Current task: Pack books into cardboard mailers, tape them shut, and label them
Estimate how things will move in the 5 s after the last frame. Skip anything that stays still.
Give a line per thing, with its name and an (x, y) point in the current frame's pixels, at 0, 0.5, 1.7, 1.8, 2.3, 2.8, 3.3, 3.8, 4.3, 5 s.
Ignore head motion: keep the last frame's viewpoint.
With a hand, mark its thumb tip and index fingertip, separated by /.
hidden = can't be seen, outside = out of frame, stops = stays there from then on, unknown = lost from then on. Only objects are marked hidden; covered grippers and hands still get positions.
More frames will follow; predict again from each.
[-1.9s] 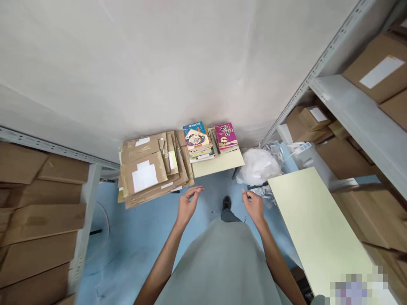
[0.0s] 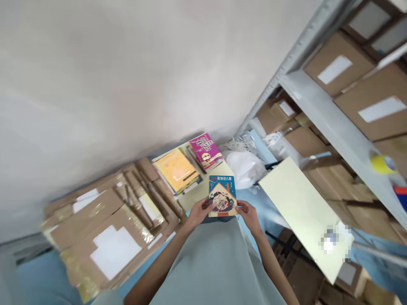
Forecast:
blue illustrated children's book: (222, 197) (312, 205) (344, 208) (344, 207) (389, 212) (379, 204) (381, 213) (395, 214) outside (393, 209)
left hand: (217, 204)/(216, 201) (288, 205)/(282, 201) (319, 213)/(319, 206) (321, 215)/(322, 207) (358, 199)/(344, 197) (363, 202)/(346, 197) (358, 211)/(347, 198) (376, 206)/(355, 196) (393, 206)/(383, 204) (379, 198)/(362, 186)
right hand: (235, 206)/(234, 203) (307, 218)/(296, 214) (326, 199)/(323, 207) (327, 200)/(326, 209) (384, 216)/(362, 207) (371, 207)/(352, 198) (378, 215)/(358, 208) (395, 221)/(374, 206) outside/(404, 218) (397, 216)/(384, 203)

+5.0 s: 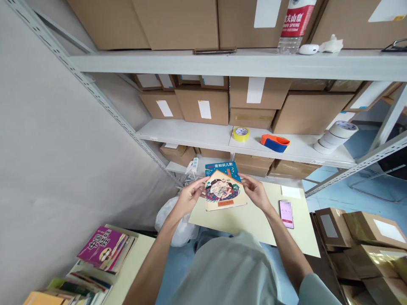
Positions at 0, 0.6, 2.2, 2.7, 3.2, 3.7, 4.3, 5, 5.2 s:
blue illustrated children's book: (225, 186) (224, 180) (208, 175) (222, 218) (217, 191) (216, 187) stops
white foam wrapping sheet: hidden hidden hidden hidden hidden hidden (173, 208) (152, 201) (155, 210)
left hand: (208, 188)/(209, 179) (210, 174)/(211, 184) unknown
right hand: (240, 184)/(236, 176) (240, 176)/(239, 184) (210, 183)/(212, 181) (224, 213)/(229, 218) unknown

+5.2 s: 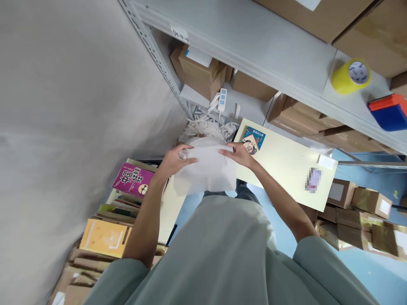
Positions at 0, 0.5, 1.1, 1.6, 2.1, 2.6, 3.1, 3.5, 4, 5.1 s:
blue illustrated children's book: (252, 141) (252, 141) (252, 141) (252, 141) (252, 141) (252, 141) (252, 141) (252, 141) (248, 141) (292, 169)
white foam wrapping sheet: (205, 168) (257, 170) (293, 172) (284, 169) (283, 164) stops
left hand: (197, 159)/(192, 149) (232, 153)/(227, 150) (273, 149)/(269, 155) (269, 150)/(265, 153) (276, 159)/(271, 150) (273, 166)/(272, 151) (277, 162)/(274, 150) (276, 160)/(273, 148) (249, 144)/(240, 143) (288, 171)/(285, 170)
right hand: (219, 151)/(227, 156) (297, 159)/(290, 159) (323, 170)/(315, 169) (308, 168)/(303, 168) (295, 166)/(298, 160) (277, 168)/(283, 161) (278, 165)/(284, 157) (279, 165)/(285, 157) (250, 159)/(252, 151) (300, 175)/(297, 175)

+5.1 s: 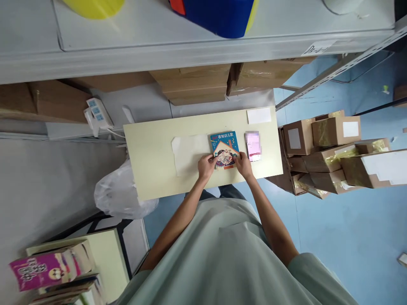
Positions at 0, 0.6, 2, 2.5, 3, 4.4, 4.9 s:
blue illustrated children's book: (225, 150) (225, 151) (202, 151) (202, 150) (202, 151) (193, 154) (146, 154)
white foam wrapping sheet: (203, 155) (203, 154) (203, 151) (202, 150) (202, 151) (193, 154) (146, 154)
left hand: (219, 157)/(218, 157) (184, 163)/(181, 170) (222, 165)/(223, 156) (195, 157)/(191, 149) (197, 157)/(192, 149) (186, 165)/(186, 161) (136, 165)/(135, 156)
right hand: (233, 155)/(236, 153) (234, 155)/(237, 154) (217, 150)/(214, 149) (210, 146)/(213, 138) (207, 142)/(214, 146) (199, 155)/(203, 153) (155, 154)/(159, 151)

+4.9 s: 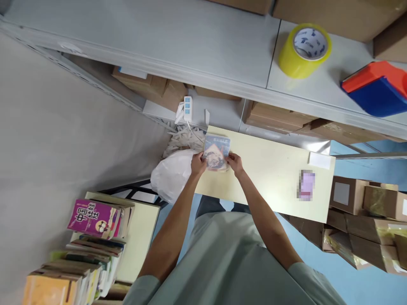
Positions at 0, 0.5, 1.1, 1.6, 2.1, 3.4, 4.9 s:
cardboard mailer box with white label: hidden hidden hidden outside outside outside (279, 181)
left hand: (204, 158)/(204, 151) (204, 155)/(205, 148) (207, 194)/(206, 184) (191, 232)/(188, 221) outside outside (261, 189)/(258, 167)
right hand: (225, 156)/(225, 155) (226, 153)/(226, 150) (235, 177)/(234, 175) (229, 204)/(228, 198) (169, 294)/(175, 272) outside (313, 206)/(302, 191)

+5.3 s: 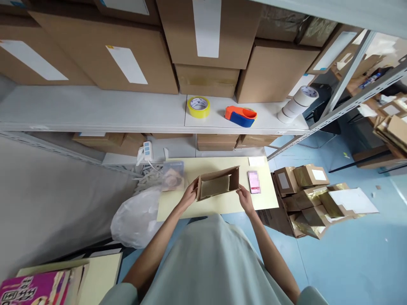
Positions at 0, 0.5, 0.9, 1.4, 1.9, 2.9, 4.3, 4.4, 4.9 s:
cardboard mailer box with white label: (218, 184) (215, 184) (216, 185) (225, 178) (224, 180) (217, 180) (217, 179) (217, 178) (220, 176)
left hand: (202, 186)/(205, 176) (195, 184)/(199, 177) (193, 179)/(196, 173) (210, 177)/(208, 173) (211, 177)/(205, 175) (205, 178)/(199, 175) stops
right hand: (237, 188)/(233, 184) (236, 186)/(234, 185) (235, 181)/(231, 183) (244, 170)/(239, 168) (241, 177)/(240, 175) (232, 177)/(233, 176) (235, 176)/(234, 176) (235, 176)/(234, 177) (238, 174)/(238, 173)

